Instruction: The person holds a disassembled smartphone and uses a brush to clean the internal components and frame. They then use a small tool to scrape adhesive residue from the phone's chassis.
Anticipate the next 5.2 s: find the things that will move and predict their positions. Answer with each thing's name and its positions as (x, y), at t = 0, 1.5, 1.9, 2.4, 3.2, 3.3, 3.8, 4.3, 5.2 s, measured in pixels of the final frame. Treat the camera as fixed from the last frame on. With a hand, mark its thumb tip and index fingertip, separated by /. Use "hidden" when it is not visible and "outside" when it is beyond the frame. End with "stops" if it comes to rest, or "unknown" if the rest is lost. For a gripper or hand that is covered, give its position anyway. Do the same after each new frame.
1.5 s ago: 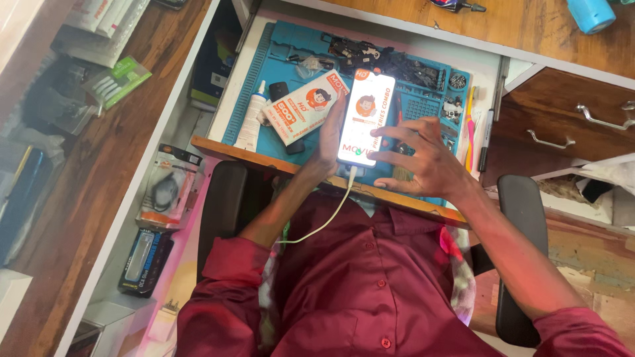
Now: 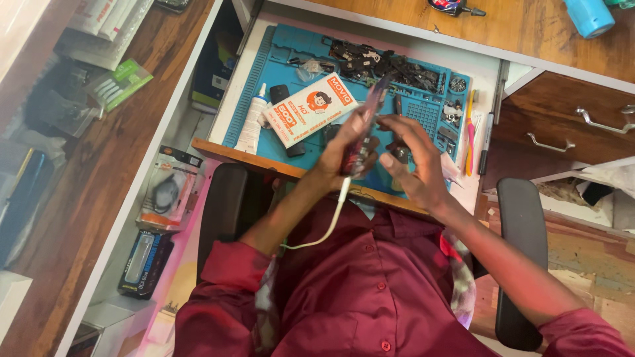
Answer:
smartphone chassis frame: (365, 127) (316, 133) (311, 114) (363, 154) (370, 160) (370, 160) (357, 146) (364, 153) (363, 155)
white charging cable: (330, 228) (343, 225) (308, 235) hidden hidden hidden hidden hidden hidden
left hand: (348, 124)/(375, 114) (274, 119)/(304, 86) (269, 91)/(326, 64) (348, 115)/(395, 146) (362, 129)/(402, 153) (363, 126)/(399, 157) (332, 112)/(389, 114) (348, 118)/(393, 149) (351, 119)/(394, 144)
right hand: (383, 159)/(383, 121) (355, 172)/(352, 171) (329, 210)/(326, 202) (386, 145)/(400, 131) (381, 153)/(402, 99) (379, 153)/(398, 98) (392, 134)/(404, 96) (386, 142)/(394, 102) (400, 143)/(386, 100)

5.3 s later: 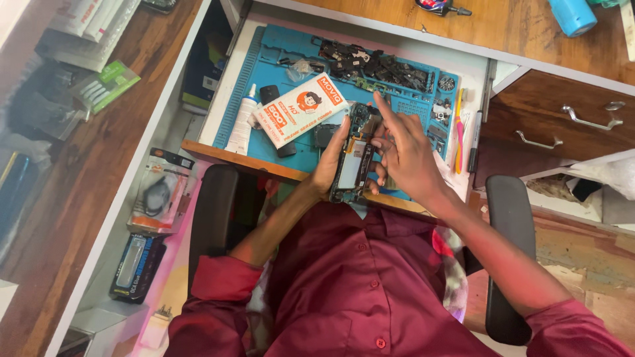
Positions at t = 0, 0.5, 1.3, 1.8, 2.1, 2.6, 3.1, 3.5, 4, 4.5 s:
smartphone chassis frame: (354, 154) (327, 136) stops
left hand: (340, 119)/(386, 140) (292, 107)/(345, 95) (293, 110)/(338, 102) (300, 108)/(341, 101) (296, 109)/(339, 99) (290, 119)/(334, 92) (289, 118)/(331, 90) (283, 119)/(304, 84) (274, 114)/(295, 76) (283, 116)/(302, 77)
right hand: (386, 140)/(376, 94) (375, 148)/(376, 138) (350, 178)/(344, 166) (346, 176)/(342, 161) (352, 163)/(351, 152) (334, 184)/(349, 150) (337, 183)/(352, 151) (336, 180)/(354, 145) (337, 182)/(348, 145) (335, 181)/(354, 143)

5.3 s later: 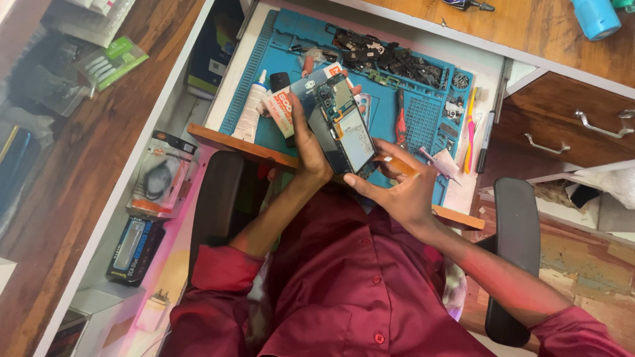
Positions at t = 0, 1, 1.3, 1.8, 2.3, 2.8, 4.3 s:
smartphone chassis frame: (345, 127) (400, 90) (491, 59) (489, 56) (478, 57) (473, 57) (371, 163)
phone display panel with orange flex cable: (319, 121) (335, 126) (332, 116) (318, 96) (325, 107) (328, 95) (314, 95)
left hand: (287, 98)/(309, 63) (303, 91)/(328, 66) (317, 71)/(356, 83) (344, 78)/(334, 57) (343, 93)/(340, 69) (323, 125)/(330, 82) (297, 132)/(370, 89)
right hand: (352, 176)/(370, 138) (399, 156)/(420, 116) (473, 137)/(490, 100) (480, 138)/(487, 105) (472, 140)/(479, 106) (470, 137)/(475, 107) (450, 136)/(454, 121)

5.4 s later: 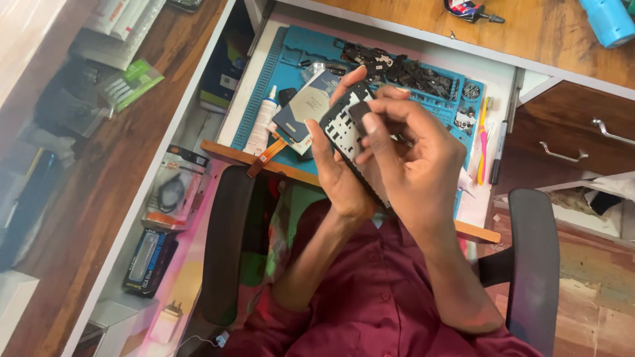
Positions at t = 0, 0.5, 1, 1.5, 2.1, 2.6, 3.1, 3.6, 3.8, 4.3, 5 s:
smartphone chassis frame: (355, 144) (372, 149) (378, 152) (379, 139) (376, 140) (379, 146) (372, 150) (374, 154) (382, 155) (375, 154) (376, 156)
small dark scraping blade: (359, 112) (366, 121) (368, 124) (349, 139) (347, 140) (352, 136) (362, 133) (362, 135) (359, 135) (365, 131) (360, 136)
left hand: (301, 122)/(359, 79) (319, 130)/(376, 95) (329, 132)/(386, 104) (331, 130)/(382, 125) (330, 134)/(373, 127) (336, 132)/(379, 128) (328, 138)/(379, 122) (332, 138)/(377, 125) (334, 137)/(379, 129) (332, 138)/(378, 121) (334, 138)/(377, 128)
right hand: (369, 122)/(371, 106) (377, 136)/(385, 115) (376, 138)/(384, 122) (355, 152)/(361, 137) (355, 151)/(360, 134) (361, 146)/(370, 132) (367, 147)/(378, 129) (367, 146)/(377, 129) (367, 146)/(376, 134) (370, 143)/(379, 126) (366, 145)/(373, 130)

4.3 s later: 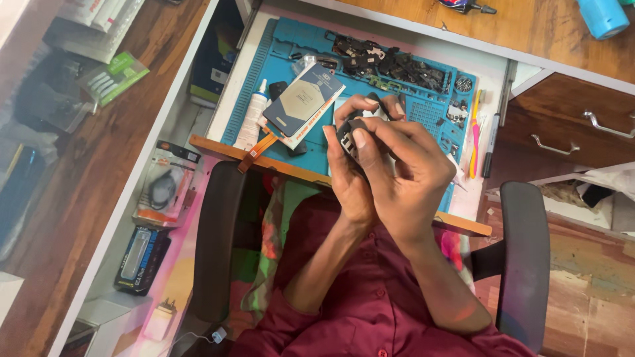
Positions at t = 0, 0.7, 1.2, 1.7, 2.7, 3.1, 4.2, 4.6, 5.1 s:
smartphone chassis frame: (367, 149) (367, 150) (373, 156) (378, 172) (380, 178) (380, 179) (381, 184) stops
small dark scraping blade: (356, 125) (351, 130) (353, 125) (355, 130) (360, 128) (358, 135) (363, 134) (364, 130) (362, 139)
left hand: (323, 133)/(370, 114) (325, 133)/(369, 122) (328, 129)/(373, 122) (334, 123)/(381, 119) (339, 119)/(386, 117) (340, 117)/(387, 118) (338, 122)/(393, 113) (341, 120)/(394, 118) (347, 121)/(396, 125)

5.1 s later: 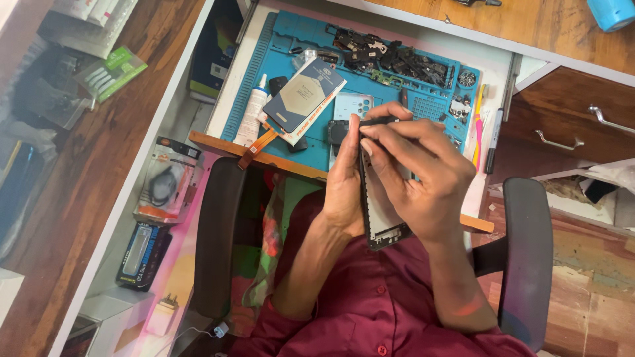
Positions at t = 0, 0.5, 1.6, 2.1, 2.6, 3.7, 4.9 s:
smartphone chassis frame: (383, 184) (387, 188) (384, 188) (382, 188) (380, 189) (380, 193) (363, 166)
small dark scraping blade: (363, 135) (370, 131) (372, 127) (371, 127) (367, 130) (371, 130) (341, 174)
left hand: (348, 116)/(398, 120) (355, 120)/(400, 121) (353, 116)/(404, 113) (353, 117)/(406, 111) (351, 122)/(404, 116) (353, 120)/(405, 113) (329, 97)/(376, 100)
right hand: (369, 142)/(374, 127) (376, 138)/(385, 122) (378, 133)/(384, 120) (376, 134)/(383, 120) (373, 135)/(381, 123) (375, 135)/(382, 121) (350, 185)/(347, 168)

